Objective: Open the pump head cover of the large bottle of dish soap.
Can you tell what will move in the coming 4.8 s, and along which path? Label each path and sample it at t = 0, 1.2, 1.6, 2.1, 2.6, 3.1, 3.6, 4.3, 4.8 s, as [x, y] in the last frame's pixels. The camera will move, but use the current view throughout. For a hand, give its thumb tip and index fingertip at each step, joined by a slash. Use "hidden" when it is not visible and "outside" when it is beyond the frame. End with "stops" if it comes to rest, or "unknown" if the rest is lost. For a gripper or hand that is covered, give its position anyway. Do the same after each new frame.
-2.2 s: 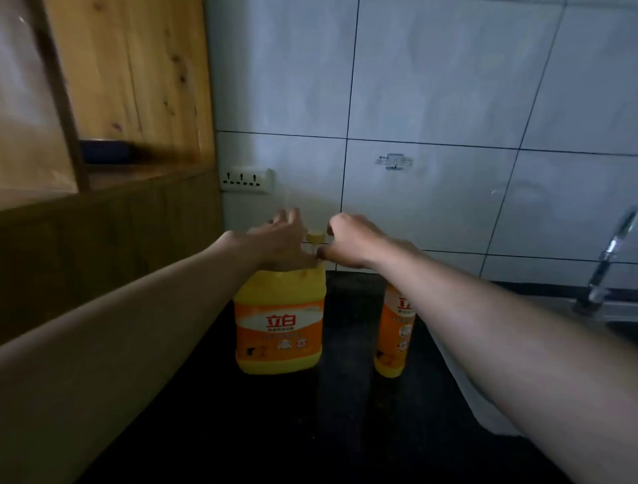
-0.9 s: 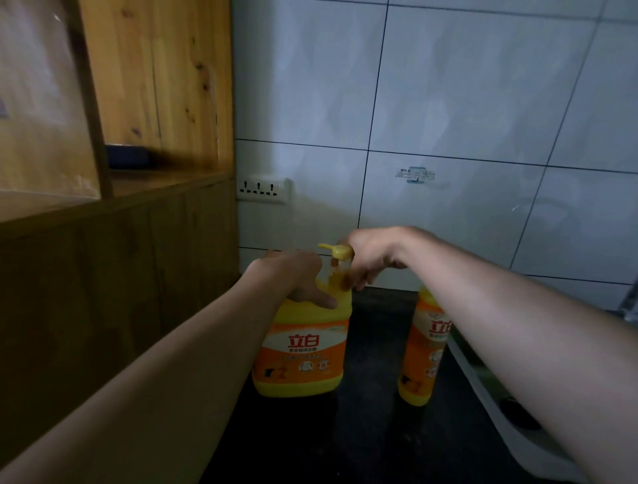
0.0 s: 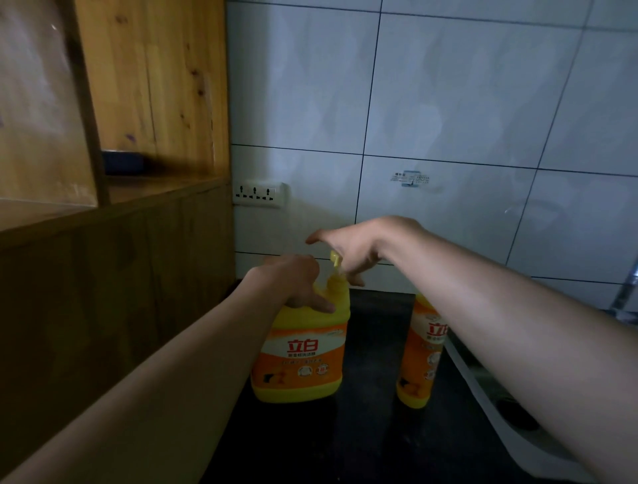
yellow pump head with white tube: [336, 261] hidden [330, 252] [331, 252] [346, 227] [364, 187] [368, 193] [384, 176] [376, 182]
right hand: [348, 277]/[309, 238] [328, 280]/[314, 237] [336, 276]/[311, 223] [332, 278]/[340, 267] [338, 232]/[337, 203] [364, 168]/[369, 135] [366, 172]/[376, 141] [388, 152]/[397, 121] [376, 158]/[388, 126]

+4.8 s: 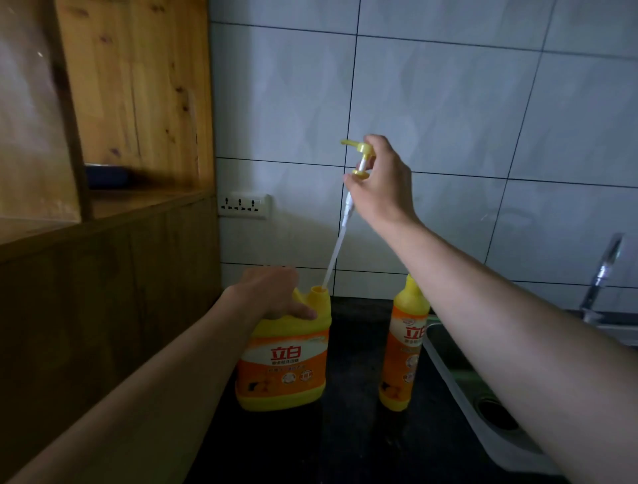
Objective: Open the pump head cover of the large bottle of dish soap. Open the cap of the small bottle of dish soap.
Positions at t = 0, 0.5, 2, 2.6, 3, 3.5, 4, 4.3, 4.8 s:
yellow pump head with white tube: [351, 196] [348, 195] [344, 347] [352, 367] [399, 433] stops
small yellow dish soap bottle with orange label: [404, 345] [404, 345] [404, 345] [404, 345] [404, 345] [406, 346] [392, 348] [393, 349] [377, 350]
small yellow bottle cap: [411, 281] [411, 281] [411, 281] [411, 281] [411, 281] hidden hidden hidden [380, 266]
left hand: [318, 313]/[291, 289] [318, 312]/[291, 289] [318, 313]/[290, 283] [318, 313]/[289, 282] [317, 284]/[290, 264] [395, 297]/[387, 279] [425, 334]/[396, 306] [414, 321]/[398, 301] [399, 329]/[390, 305]
right hand: [351, 173]/[362, 142] [348, 171]/[360, 140] [348, 356]/[347, 332] [344, 397]/[350, 372] [359, 290]/[365, 285] [408, 284]/[415, 285] [396, 270]/[408, 282] [383, 261]/[393, 266] [366, 265]/[368, 264]

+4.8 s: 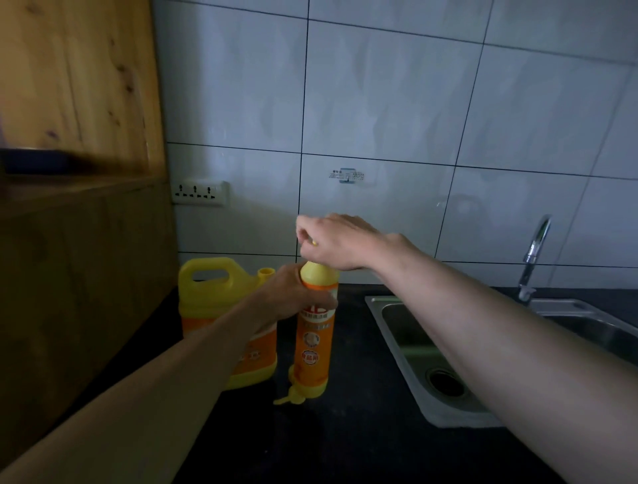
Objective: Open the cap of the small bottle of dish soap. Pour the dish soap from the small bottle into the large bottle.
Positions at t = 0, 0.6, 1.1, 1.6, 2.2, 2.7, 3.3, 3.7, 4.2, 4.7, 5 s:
small yellow dish soap bottle with orange label: [316, 324] [298, 324] [294, 323] [290, 313] [300, 303] [305, 293] [320, 270] [326, 270] [325, 284] [336, 284] [340, 281]
small yellow bottle cap: [315, 244] [311, 240] [306, 221] [318, 301] [328, 372] [330, 378] stops
left hand: [336, 304]/[330, 283] [326, 298]/[320, 282] [321, 290]/[312, 280] [314, 266]/[302, 268] [324, 262]/[307, 261] [331, 257]/[311, 251] [293, 208]/[277, 216] [235, 256]/[228, 272] [238, 262]/[227, 267] stops
right hand: [304, 244]/[308, 244] [304, 254]/[299, 248] [302, 225]/[294, 226] [325, 298]/[334, 297] [329, 370]/[329, 361] [314, 329]/[299, 297] [296, 275]/[314, 245] [306, 280]/[314, 249] [309, 297]/[307, 264] [317, 300]/[310, 265] [320, 295]/[310, 261]

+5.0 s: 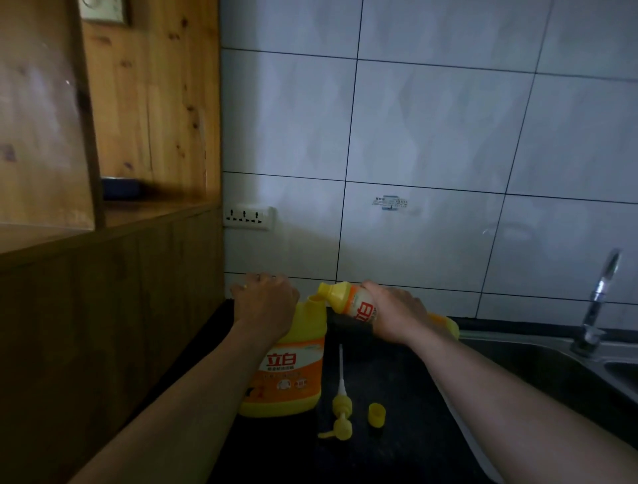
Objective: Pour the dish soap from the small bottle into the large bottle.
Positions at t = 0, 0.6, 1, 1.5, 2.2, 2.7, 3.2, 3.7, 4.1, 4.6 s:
small yellow dish soap bottle with orange label: [388, 311] [392, 303] [394, 299] [392, 295] [391, 289] [392, 286] [393, 283] [395, 281] stops
right hand: [368, 325]/[358, 290] [377, 317]/[362, 288] [377, 313]/[361, 283] [376, 309]/[360, 280] [376, 304]/[359, 277] [378, 301]/[360, 276] [381, 299]/[362, 274] [382, 295]/[364, 272] [381, 297]/[364, 272] [380, 293]/[361, 268]

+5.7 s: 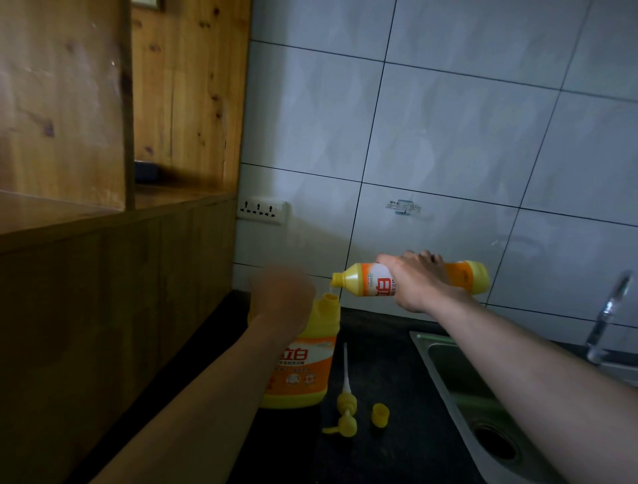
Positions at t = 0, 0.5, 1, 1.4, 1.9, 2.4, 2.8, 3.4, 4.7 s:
small yellow dish soap bottle with orange label: [410, 278] [410, 278] [409, 277] [410, 277] [412, 277] [411, 283] [407, 305] [397, 316] [402, 320]
right hand: [397, 290]/[380, 268] [399, 288]/[379, 266] [398, 290]/[379, 265] [397, 289]/[380, 265] [399, 291]/[382, 265] [398, 294]/[381, 272] [388, 317]/[378, 295] [387, 336]/[375, 302] [391, 337]/[383, 306]

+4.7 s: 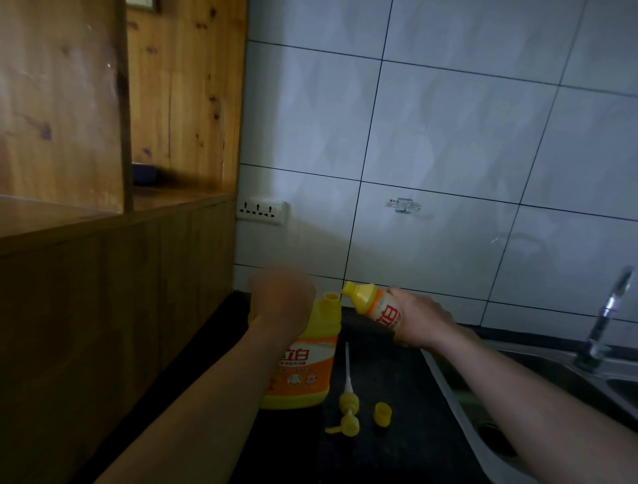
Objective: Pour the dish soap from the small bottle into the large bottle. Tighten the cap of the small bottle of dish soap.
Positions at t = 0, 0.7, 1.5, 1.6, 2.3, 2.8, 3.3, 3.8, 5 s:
small yellow dish soap bottle with orange label: [403, 318] [408, 322] [399, 309] [397, 315] [385, 337] [389, 338] [393, 358] [399, 363] [399, 362]
small yellow bottle cap: [383, 414] [383, 414] [383, 414] [383, 414] [384, 419] [405, 393] [434, 292] [413, 295] [417, 298]
left hand: [301, 282]/[292, 283] [294, 280]/[294, 289] [417, 277]/[409, 287] [418, 282]/[401, 289] [410, 313]/[383, 301] [413, 314]/[387, 303] [416, 336]/[393, 322] [424, 348]/[400, 326] [423, 356]/[404, 326]
right hand: [392, 336]/[384, 304] [390, 335]/[391, 302] [378, 298]/[403, 286] [372, 311]/[398, 291] [375, 421]/[372, 381] [403, 391]/[406, 379] [424, 291]/[424, 290] [409, 282]/[393, 279] [416, 301]/[402, 296]

